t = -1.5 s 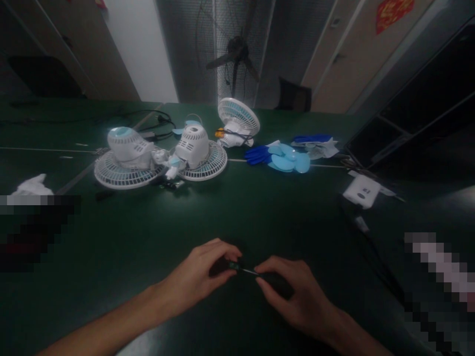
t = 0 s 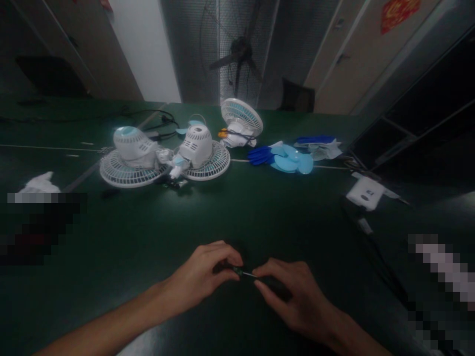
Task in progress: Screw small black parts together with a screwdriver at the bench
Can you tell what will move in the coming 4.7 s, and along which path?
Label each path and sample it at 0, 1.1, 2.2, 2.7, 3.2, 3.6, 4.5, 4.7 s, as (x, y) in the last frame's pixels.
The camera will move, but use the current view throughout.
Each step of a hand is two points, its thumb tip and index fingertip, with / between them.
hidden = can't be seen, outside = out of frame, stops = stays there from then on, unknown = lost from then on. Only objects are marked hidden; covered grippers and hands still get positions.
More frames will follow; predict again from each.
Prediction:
black-handled screwdriver: (270, 283) (279, 274) (275, 281) (273, 284) (271, 288) (271, 288) (279, 279) (278, 279)
small black and green part: hidden hidden (224, 275) (226, 276) (226, 277) (226, 276) (158, 200) (135, 197)
left hand: (239, 278)/(240, 270) (136, 192)/(128, 192) (234, 280)/(242, 277) (230, 283)/(242, 270) (232, 284)/(241, 275) (234, 284)/(240, 275) (163, 204)/(161, 197) (144, 196)/(139, 190)
right hand: (262, 284)/(254, 281) (268, 275)/(262, 269) (267, 282)/(260, 278) (265, 286)/(257, 284) (263, 290)/(255, 288) (261, 290)/(254, 287) (269, 281)/(263, 274) (269, 281)/(262, 273)

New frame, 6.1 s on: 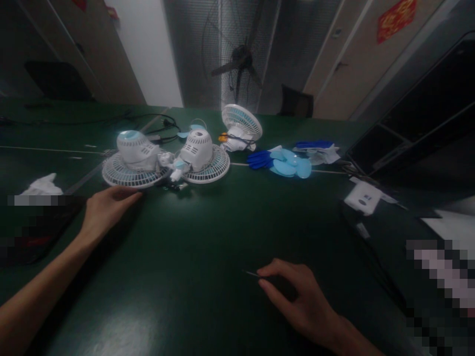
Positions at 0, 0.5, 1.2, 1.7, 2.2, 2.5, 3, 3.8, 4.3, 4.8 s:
small black and green part: hidden hidden hidden hidden (153, 194) (178, 213) (225, 272) (221, 259) hidden hidden
left hand: (141, 196)/(135, 192) (140, 194)/(133, 193) (154, 199)/(150, 196) (152, 195)/(152, 191) (156, 196)/(155, 193) (180, 218)/(182, 210) (228, 281)/(235, 267) (221, 264)/(232, 262) (135, 198)/(139, 190) (140, 203)/(143, 194)
right hand: (265, 284)/(259, 278) (266, 285)/(260, 278) (264, 286)/(259, 280) (264, 286)/(258, 281) (264, 286)/(258, 281) (263, 284)/(257, 280) (259, 289)/(253, 286) (264, 281)/(259, 274) stops

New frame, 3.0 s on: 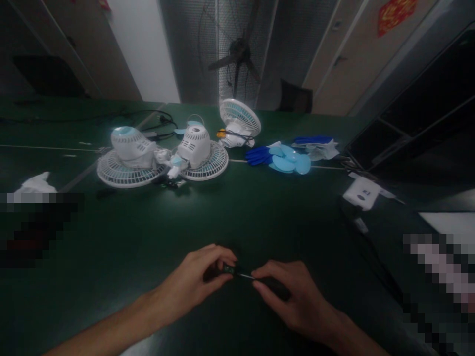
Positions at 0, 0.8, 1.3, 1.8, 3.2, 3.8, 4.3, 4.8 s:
black-handled screwdriver: (269, 284) (275, 276) stops
small black and green part: (224, 269) (220, 256) hidden hidden hidden hidden hidden hidden
left hand: (228, 278)/(235, 264) (220, 261)/(231, 259) (131, 196)/(135, 187) (136, 201)/(139, 192) (142, 195)/(143, 189) (131, 190)/(130, 182) (144, 200)/(147, 194) (144, 199)/(148, 191)
right hand: (259, 285)/(253, 282) (263, 277)/(258, 271) stops

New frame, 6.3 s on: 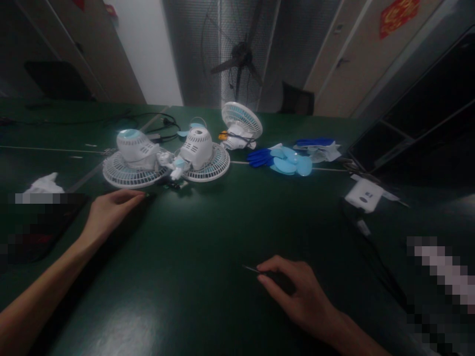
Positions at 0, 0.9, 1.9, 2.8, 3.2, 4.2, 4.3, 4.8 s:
black-handled screwdriver: (275, 278) (275, 278) (268, 287) (274, 280) (275, 280) (268, 287) (268, 287) (271, 279)
small black and green part: hidden (150, 197) (224, 274) (207, 246) hidden hidden hidden hidden
left hand: (144, 198)/(140, 196) (143, 207)/(154, 198) (230, 282)/(235, 274) (212, 251)/(216, 246) (136, 198)/(135, 191) (230, 282)/(232, 278) (231, 284)/(233, 280) (232, 287)/(234, 281)
right hand: (263, 279)/(259, 274) (264, 279)/(258, 273) (257, 289)/(252, 286) (263, 282)/(258, 278) (264, 281)/(259, 277) (259, 289)/(254, 288) (258, 290)/(253, 289) (259, 281)/(254, 276)

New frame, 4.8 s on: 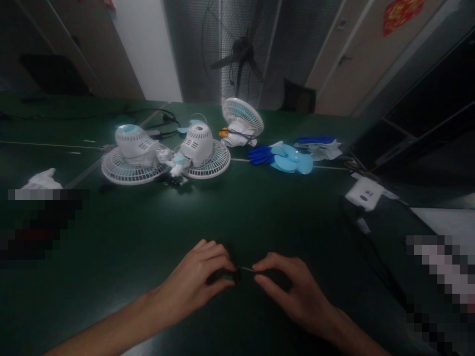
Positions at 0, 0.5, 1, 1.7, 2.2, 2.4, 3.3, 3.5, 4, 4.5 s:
black-handled screwdriver: (272, 276) (275, 277) (274, 277) (272, 278) (271, 287) (269, 288) (273, 277) stops
small black and green part: (226, 276) (193, 225) (144, 196) hidden hidden hidden hidden hidden hidden hidden
small black and green part: hidden hidden hidden (189, 225) (226, 276) (226, 277) (205, 273) (174, 221) (150, 194) (150, 196)
left hand: (232, 283)/(234, 278) (196, 229)/(200, 223) (151, 197)/(150, 192) (194, 229)/(196, 226) (229, 284)/(236, 278) (231, 286)/(237, 280) (199, 277)/(212, 270) (171, 231)/(178, 223) (145, 203)/(148, 187) (139, 204)/(137, 201)
right hand: (260, 278)/(255, 273) (264, 278)/(259, 273) (265, 279)/(259, 273) (262, 280)/(256, 276) (261, 287)/(256, 289) (258, 288)/(254, 291) (262, 278)/(258, 274) stops

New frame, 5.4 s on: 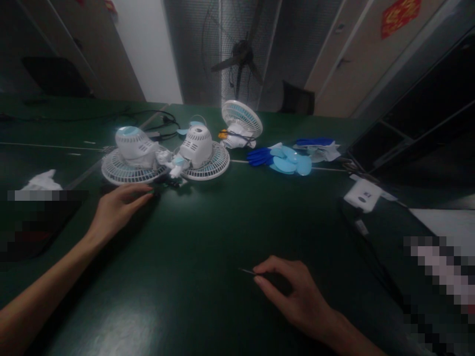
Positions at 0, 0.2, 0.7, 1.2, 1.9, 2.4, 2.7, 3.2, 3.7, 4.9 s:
black-handled screwdriver: (271, 279) (271, 279) (270, 279) (271, 279) (269, 278) (269, 282) (269, 280) (270, 283) (263, 282) (287, 268)
small black and green part: hidden hidden hidden (152, 199) (224, 261) (229, 266) (229, 267) (227, 268) (228, 272) (139, 205)
left hand: (152, 196)/(150, 190) (154, 198)/(152, 192) (154, 197)/(152, 191) (157, 198)/(153, 198) (226, 263)/(235, 258) (234, 274)/(240, 269) (234, 275)/(240, 269) (234, 277)/(239, 270) (237, 281)/(241, 278) (146, 211)/(150, 197)
right hand: (261, 280)/(255, 277) (261, 280)/(256, 277) (261, 281)/(256, 276) (260, 281)/(255, 277) (259, 280)/(255, 275) (259, 282)/(252, 280) (259, 282)/(254, 277) (260, 282)/(254, 283) (254, 283)/(248, 280) (272, 262)/(269, 263)

